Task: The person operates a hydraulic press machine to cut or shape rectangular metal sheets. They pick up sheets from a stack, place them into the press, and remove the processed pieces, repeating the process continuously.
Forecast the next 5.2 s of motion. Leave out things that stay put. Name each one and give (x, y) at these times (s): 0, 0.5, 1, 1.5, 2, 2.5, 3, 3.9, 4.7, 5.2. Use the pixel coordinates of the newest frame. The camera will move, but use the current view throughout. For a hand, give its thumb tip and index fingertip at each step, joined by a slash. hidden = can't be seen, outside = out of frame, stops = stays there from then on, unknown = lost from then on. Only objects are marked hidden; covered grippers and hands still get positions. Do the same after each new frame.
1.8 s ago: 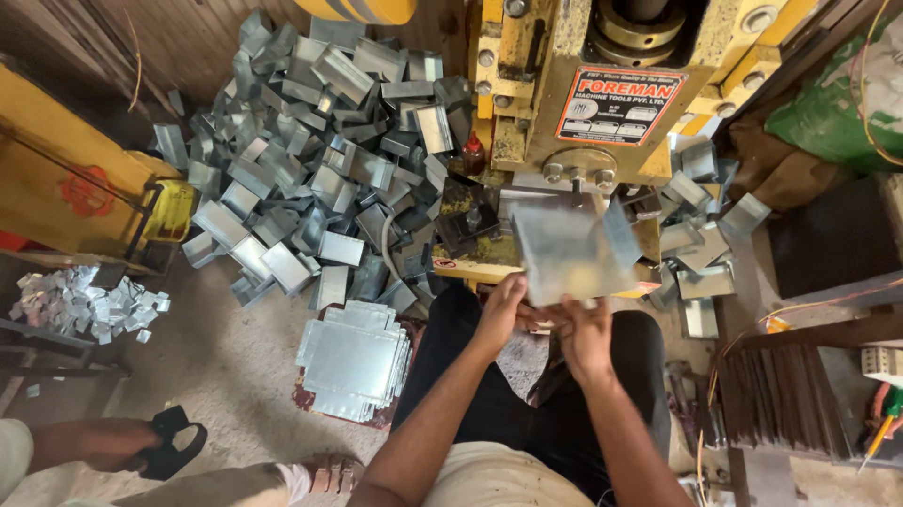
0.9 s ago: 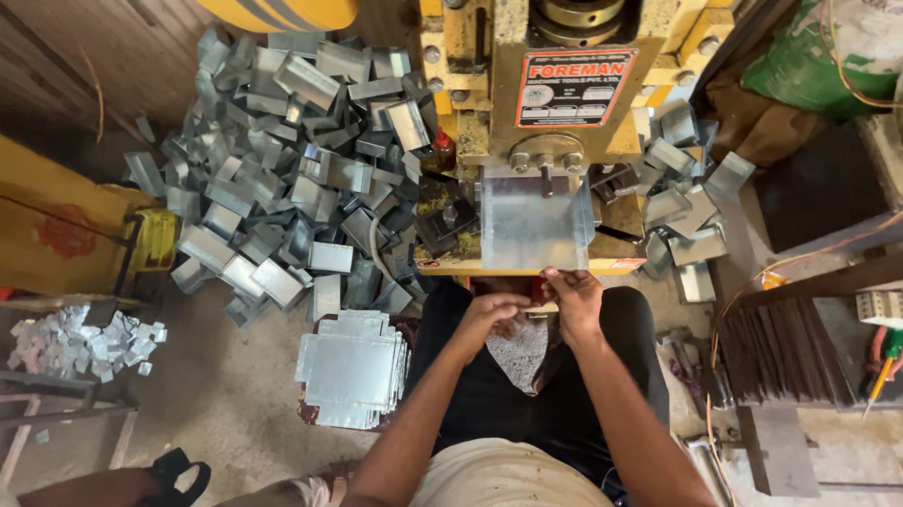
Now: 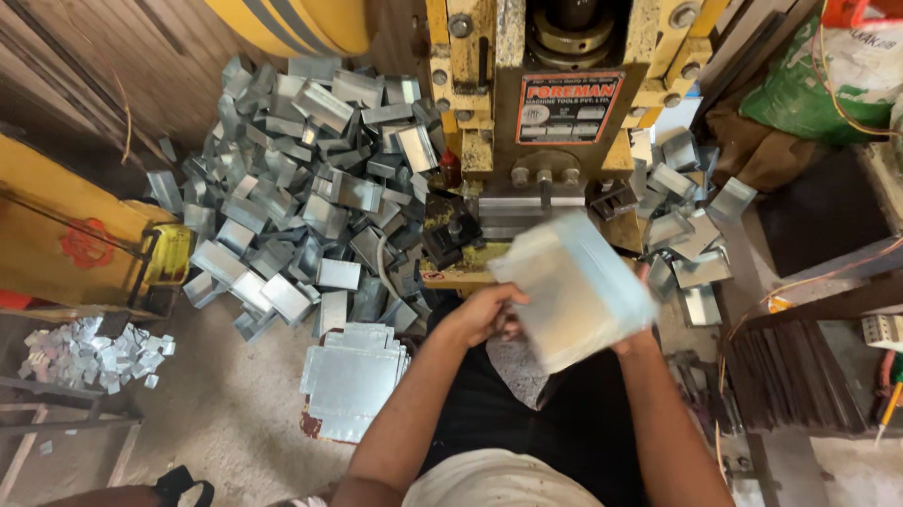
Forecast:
notched galvanized metal sheet: (574, 292) (541, 237) (539, 225) (548, 233) (590, 269) hidden hidden hidden hidden hidden
notched galvanized metal sheet: (353, 382) (353, 382) (353, 382) (353, 382) (353, 382) (353, 382) (353, 382) (353, 382) (330, 375) (471, 306)
left hand: (524, 289)/(533, 297) (510, 282)/(489, 248) (497, 264)/(481, 249) (521, 266)/(488, 223) (487, 345)/(487, 320) (394, 387)/(362, 360) (378, 380)/(328, 358) (388, 402)/(333, 365) (317, 355)/(313, 362) (419, 304)/(426, 306)
right hand: (647, 270)/(595, 263) (559, 276)/(593, 238) (563, 263)/(589, 240) (562, 253)/(580, 234) (647, 287)/(627, 282) (688, 301)/(670, 297) (541, 306)/(527, 288) (529, 327)/(521, 328) (525, 333)/(516, 331) (525, 352)/(516, 342)

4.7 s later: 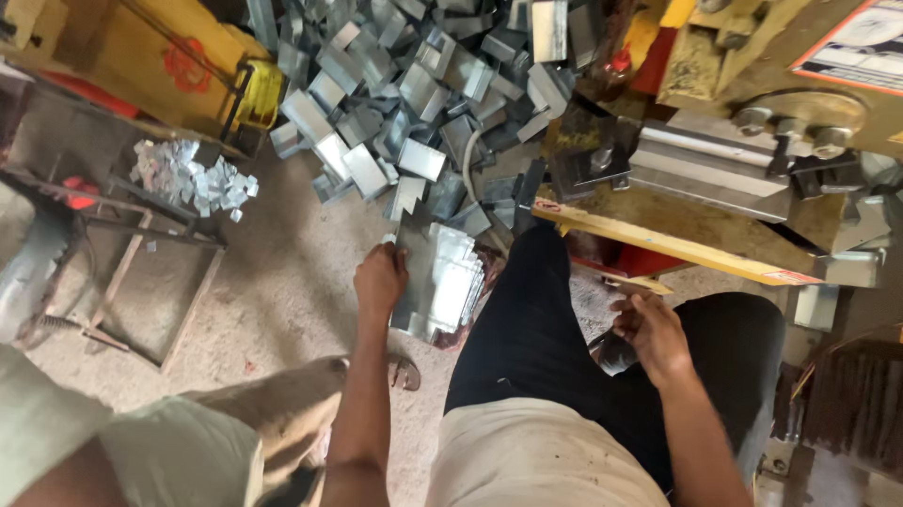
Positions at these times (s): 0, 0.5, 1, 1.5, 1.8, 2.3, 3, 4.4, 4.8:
notched galvanized metal sheet: (413, 275) (596, 254) (709, 225) (709, 216) (711, 212) (712, 213) (709, 197) (713, 205) (715, 208)
left hand: (403, 249)/(397, 255) (533, 233)/(538, 236) (628, 235)/(628, 228) (624, 223)/(625, 206) (628, 231)/(636, 217) (616, 211)/(634, 215) (609, 197)/(640, 201) (621, 220)/(631, 223) (613, 211)/(630, 226)
right hand: (638, 298)/(625, 291) (647, 327)/(635, 310) (759, 294)/(777, 260) (753, 282)/(771, 254) (765, 281)/(776, 252) (793, 267)/(779, 244) (792, 226)/(775, 222) (815, 265)/(757, 247) (829, 263)/(759, 247)

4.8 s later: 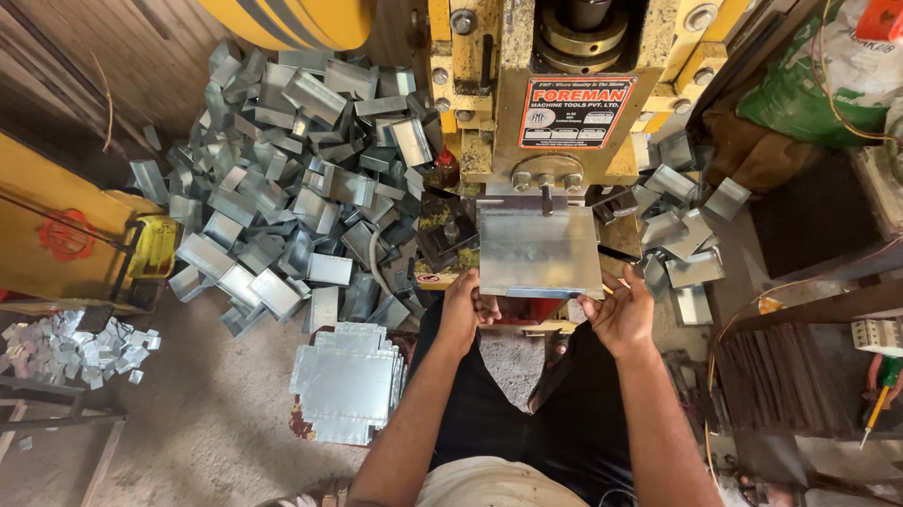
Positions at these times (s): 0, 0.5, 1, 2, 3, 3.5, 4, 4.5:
notched galvanized metal sheet: (539, 249) (551, 237) (590, 241) (538, 248) (536, 241) (536, 244) (536, 234) (532, 284)
left hand: (471, 272)/(488, 280) (456, 263)/(488, 259) (545, 299)/(551, 287) (491, 282)/(493, 261) (519, 326)/(525, 319) (540, 302)/(536, 293) (549, 262)/(548, 283) (444, 268)/(495, 274)
right hand: (630, 266)/(587, 269) (634, 239)/(599, 255) (637, 275)/(632, 273) (551, 292)/(553, 287) (549, 289)/(552, 286) (550, 288)/(556, 279) (608, 300)/(584, 299) (602, 278)/(593, 252)

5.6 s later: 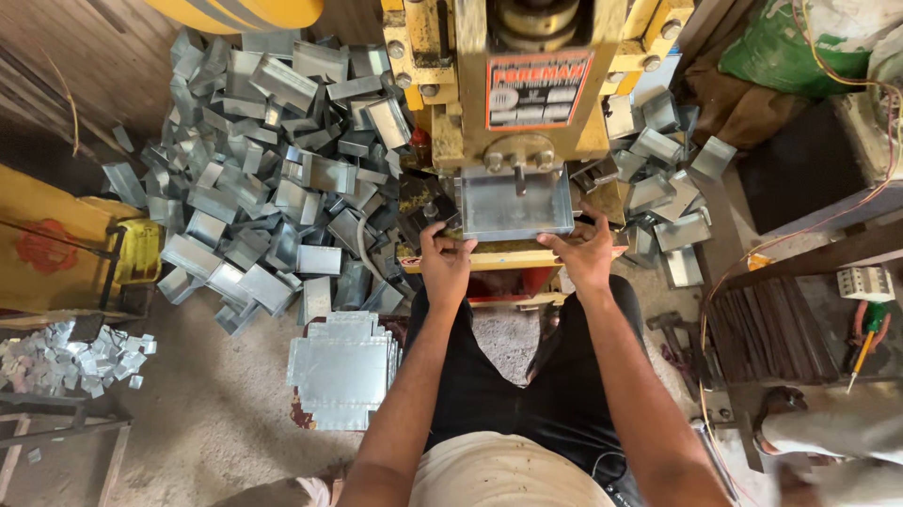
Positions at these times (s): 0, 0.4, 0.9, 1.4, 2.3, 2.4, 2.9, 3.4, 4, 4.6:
notched galvanized metal sheet: (516, 204) (520, 208) (545, 271) hidden hidden hidden hidden hidden hidden hidden
notched galvanized metal sheet: (339, 370) (339, 370) (339, 370) (339, 370) (330, 375) (328, 375) (336, 366) (336, 367) (333, 369) (431, 289)
left hand: (473, 242)/(446, 226) (504, 256)/(456, 205) (505, 352)/(501, 301) (388, 345)/(364, 328) (357, 389)/(347, 364) (351, 387)/(345, 367) (377, 384)/(340, 363) (348, 393)/(289, 374) (291, 363)/(289, 369) (363, 301)/(365, 298)
right hand: (541, 237)/(577, 207) (537, 235)/(577, 197) (604, 287)/(581, 274) (712, 245)/(671, 234) (593, 300)/(565, 303) (589, 299)/(561, 301) (590, 299)/(563, 303) (589, 305)/(565, 308) (569, 312)/(553, 317) (566, 318)/(526, 315)

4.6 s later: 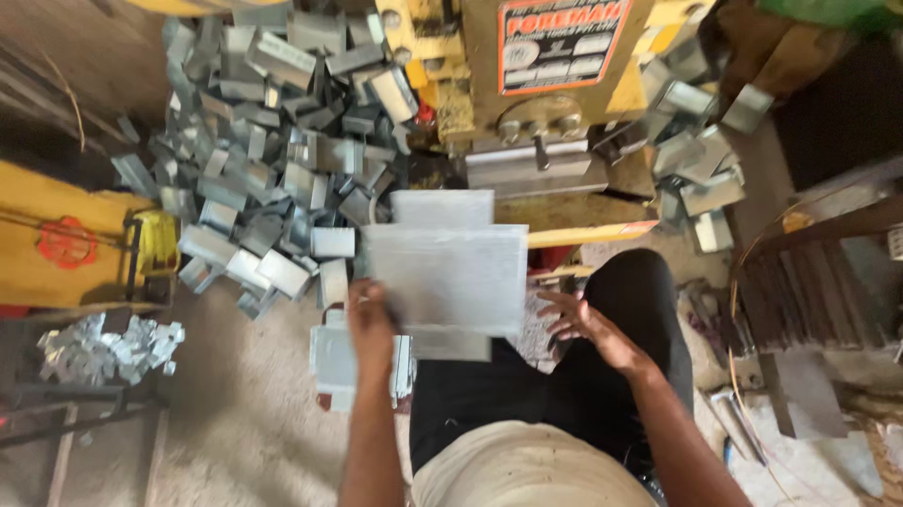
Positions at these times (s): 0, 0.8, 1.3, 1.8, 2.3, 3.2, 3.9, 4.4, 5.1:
notched galvanized metal sheet: (447, 277) (535, 215) (535, 208) (541, 192) (511, 203) (535, 202) (534, 197) (530, 191) (527, 193)
left hand: (377, 289)/(379, 286) (477, 241)/(488, 238) (452, 230)/(486, 230) (459, 230)/(509, 224) (521, 255)/(514, 234) (482, 240)/(495, 238) (461, 233)/(507, 238) (496, 239)/(496, 223) (484, 236)/(484, 216)
right hand: (590, 299)/(547, 296) (604, 239)/(602, 215) (627, 215)/(603, 208) (618, 182)/(606, 177) (623, 279)/(602, 287) (628, 212)/(592, 215) (612, 183)/(589, 196) (562, 241)/(552, 241) (548, 239)/(538, 246)

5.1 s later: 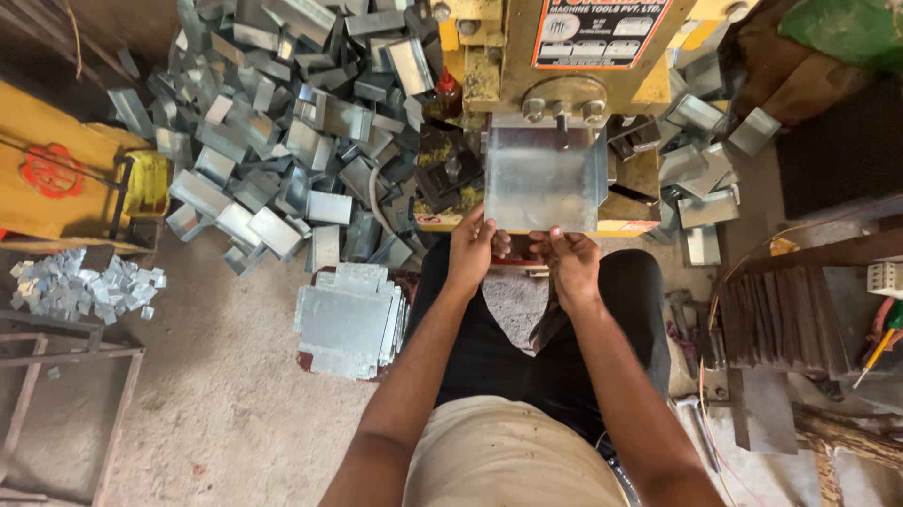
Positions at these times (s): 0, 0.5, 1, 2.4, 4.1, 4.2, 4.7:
left hand: (492, 219)/(494, 200) (490, 224)/(492, 205) (521, 280)/(530, 282) (502, 204)/(494, 184) (353, 322)/(304, 299) (350, 332)/(294, 305) (337, 313)/(322, 307)
right hand: (555, 231)/(544, 236) (553, 232)/(546, 238) (553, 229)/(553, 232) (567, 203)/(600, 167) unknown

